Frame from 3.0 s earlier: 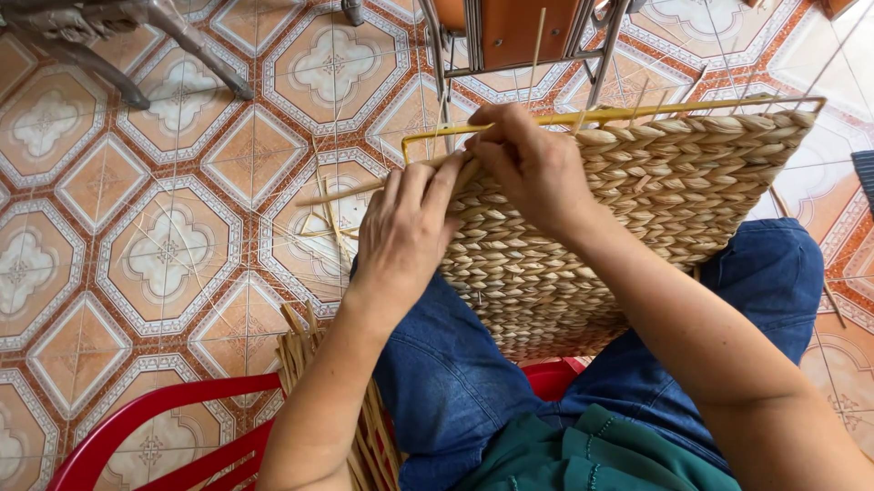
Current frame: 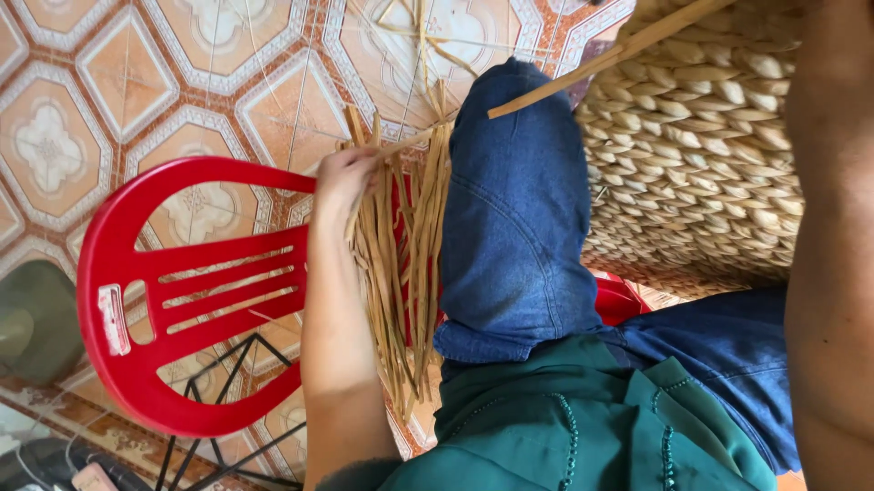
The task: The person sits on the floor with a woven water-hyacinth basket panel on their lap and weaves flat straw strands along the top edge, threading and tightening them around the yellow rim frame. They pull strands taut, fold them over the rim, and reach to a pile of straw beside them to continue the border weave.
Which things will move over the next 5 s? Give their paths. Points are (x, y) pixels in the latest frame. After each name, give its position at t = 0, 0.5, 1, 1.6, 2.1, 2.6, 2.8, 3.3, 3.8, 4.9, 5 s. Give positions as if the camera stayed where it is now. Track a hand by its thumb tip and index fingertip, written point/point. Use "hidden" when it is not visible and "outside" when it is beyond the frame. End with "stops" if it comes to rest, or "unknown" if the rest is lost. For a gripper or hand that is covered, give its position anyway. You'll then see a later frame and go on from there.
woven water-hyacinth panel with yellow rim frame: hidden (839, 157) (839, 157) (839, 157) outside (865, 168) (864, 167) (847, 167) (852, 160) (845, 163) (833, 164)
long flat straw strand: (403, 143) (480, 180) (540, 196) (471, 218) (695, 6) (505, 59) (490, 53) (455, 48) (476, 15) (443, 33) (455, 36)
left hand: (375, 160)/(379, 155) (462, 280)/(459, 276) (468, 157)/(499, 130) outside (689, 30)/outside outside outside (698, 11)/outside (668, 47)/outside outside outside

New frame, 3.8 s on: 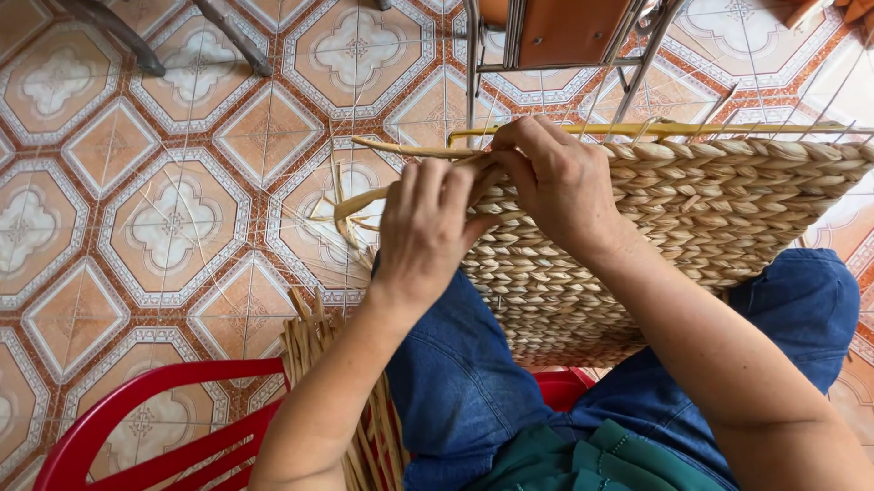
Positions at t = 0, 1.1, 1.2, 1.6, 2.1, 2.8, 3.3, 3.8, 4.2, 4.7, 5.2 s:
long flat straw strand: (358, 203) (339, 217) (348, 217) (384, 217) (427, 217) (294, 204) (310, 84) (243, 121) (436, 30) (621, 68) (569, 301)
left hand: (492, 196)/(468, 169) (454, 135)/(453, 108) (472, 141)/(479, 125) (468, 170)/(470, 159) (436, 160)/(432, 152) (434, 169)/(420, 162) (457, 181)/(444, 179) (450, 139)/(463, 129) (448, 135)/(466, 135) (440, 142)/(458, 140) (424, 136)/(440, 140)
right hand: (497, 149)/(508, 145) (488, 145)/(493, 137) (490, 146)/(495, 137) (485, 143)/(491, 137) (483, 141)/(487, 137) (446, 171)/(449, 146) (467, 155)/(468, 147) (494, 177)/(468, 138) (482, 173)/(469, 151) (589, 200)/(576, 191) (604, 210)/(592, 202)

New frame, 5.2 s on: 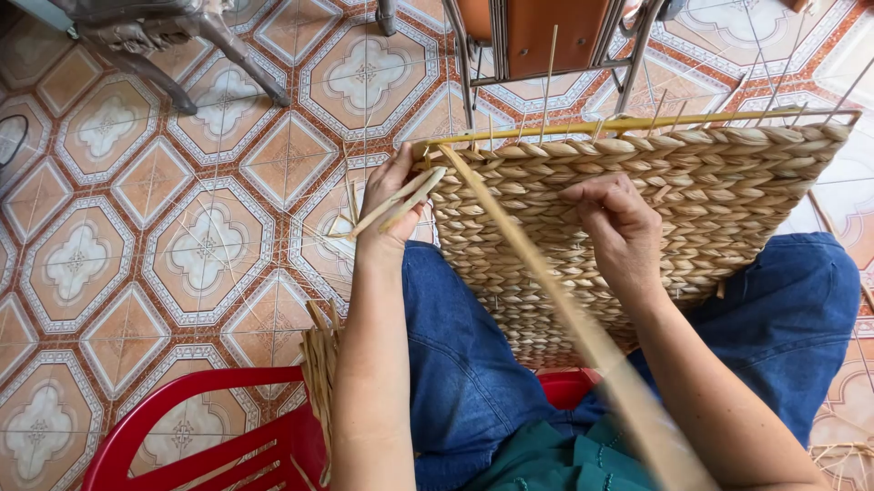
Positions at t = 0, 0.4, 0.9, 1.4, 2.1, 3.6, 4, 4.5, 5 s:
woven water-hyacinth panel with yellow rim frame: (601, 239) (599, 233) (596, 237) (578, 236) (573, 242) (595, 239) (589, 244) (588, 241) (580, 246)
long flat straw strand: (560, 293) (490, 161) (311, 166) (279, 174) (237, 219) (347, 128) (354, 103) (351, 105) (348, 135)
left hand: (406, 146)/(423, 148) (372, 145)/(390, 153) (275, 185)/(292, 183) (289, 173)/(310, 154) (317, 194)/(312, 173) (420, 171)/(424, 179) (427, 168)/(449, 159) (415, 170)/(432, 155) (401, 153)/(433, 157)
right hand: (582, 202)/(569, 194) (586, 204)/(567, 193) (561, 193)/(545, 185) (414, 167)/(409, 151) (409, 174)/(403, 159) (480, 133)/(463, 132) (478, 141)/(454, 130) (471, 169)/(442, 146) (431, 145)/(441, 128)

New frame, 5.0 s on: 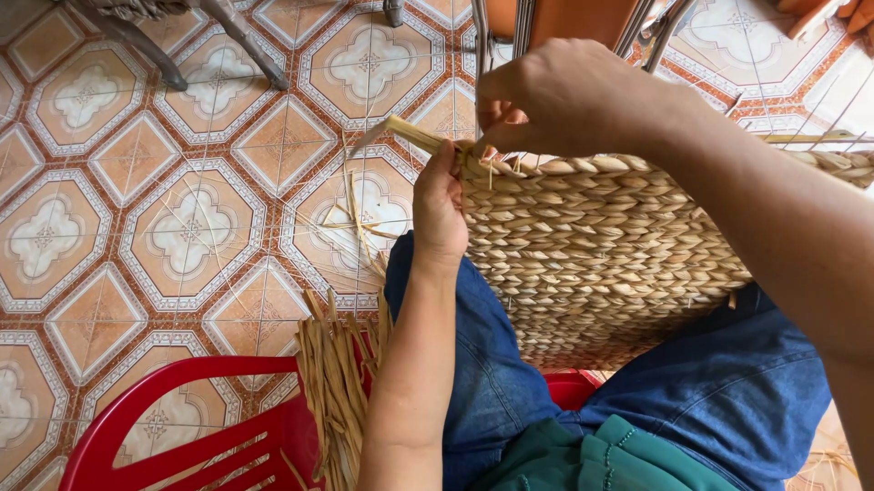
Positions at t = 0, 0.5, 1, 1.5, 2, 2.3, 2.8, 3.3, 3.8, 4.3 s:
woven water-hyacinth panel with yellow rim frame: (628, 252) (626, 243) (653, 253) (649, 252) (649, 249) (649, 250) (651, 247) (654, 244) stops
long flat straw strand: (393, 124) (376, 172) (431, 267) (604, 135) (604, 194) (562, 159) (674, 217) (703, 218) (536, 185) (525, 175)
left hand: (446, 146)/(477, 153) (432, 171)/(437, 139) (480, 164)/(480, 149) (495, 145)/(483, 141) (500, 161)/(509, 133) (500, 150)/(509, 136) (483, 138)/(490, 134) (500, 146)/(499, 136) (519, 148)/(518, 138) (507, 163)/(520, 141)
right hand: (486, 140)/(496, 124) (488, 227)/(483, 208) (510, 165)/(508, 141) (548, 178)/(546, 125) (589, 180)/(609, 137) (574, 182)/(608, 185) (494, 205)/(502, 172) (543, 139)/(534, 110) (527, 166)/(531, 135) (520, 146)/(533, 138)

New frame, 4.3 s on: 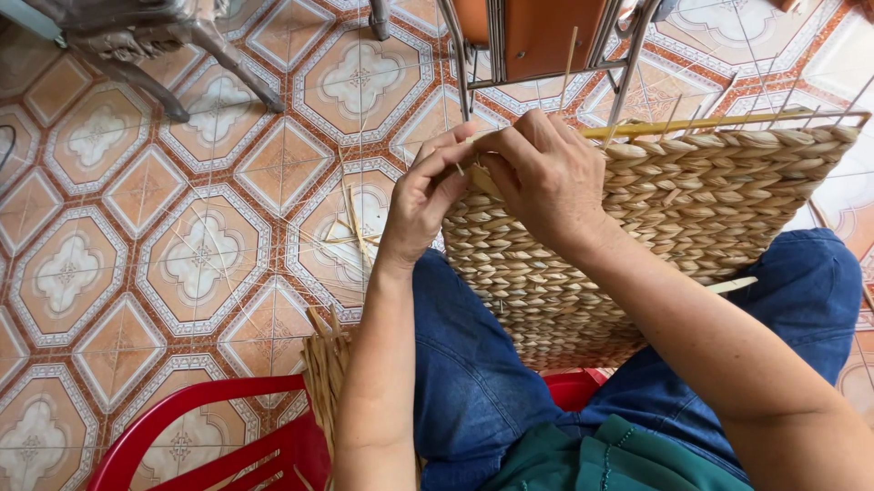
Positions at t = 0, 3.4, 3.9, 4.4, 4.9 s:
woven water-hyacinth panel with yellow rim frame: (615, 240) (568, 228) (624, 244) (627, 233) (612, 238)
long flat straw strand: (486, 184) (539, 211) (575, 251) (591, 254) (511, 201)
long flat straw strand: hidden (393, 294) (526, 266) (789, 209) (690, 203)
left hand: (472, 173)/(484, 150) (381, 315)/(400, 310) (466, 198)/(462, 180) (476, 163)/(472, 149) (475, 186)/(469, 183)
right hand: (484, 155)/(495, 146) (528, 288)/(518, 254) unknown

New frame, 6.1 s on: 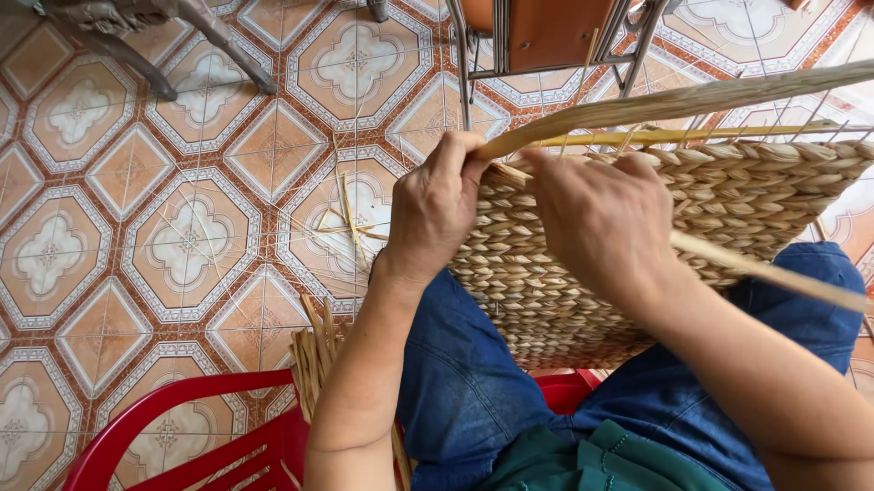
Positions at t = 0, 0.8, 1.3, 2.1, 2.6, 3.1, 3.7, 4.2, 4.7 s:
long flat straw strand: (696, 247) (623, 315) (601, 292) (658, 262) (696, 242) (761, 237) (788, 213) (827, 213) (548, 186)
long flat straw strand: (676, 102) (697, 177) (705, 159) (745, 171) (709, 114) (637, 249) (619, 239) (582, 131) (721, 195)
left hand: (486, 151)/(476, 151) (494, 158)/(502, 148) (502, 166)/(493, 137) (526, 164)/(532, 152) (507, 143)/(503, 137) (520, 168)/(524, 147) (519, 151)/(520, 141) (550, 160)/(552, 148) (532, 132)/(529, 126)
right hand: (537, 176)/(528, 153) (585, 203)/(591, 180) (602, 175)/(620, 154) (541, 172)/(556, 148) (535, 178)/(539, 170) (603, 165)/(632, 162) (619, 187)/(647, 178) (623, 174)/(637, 156) (547, 167)/(561, 162)

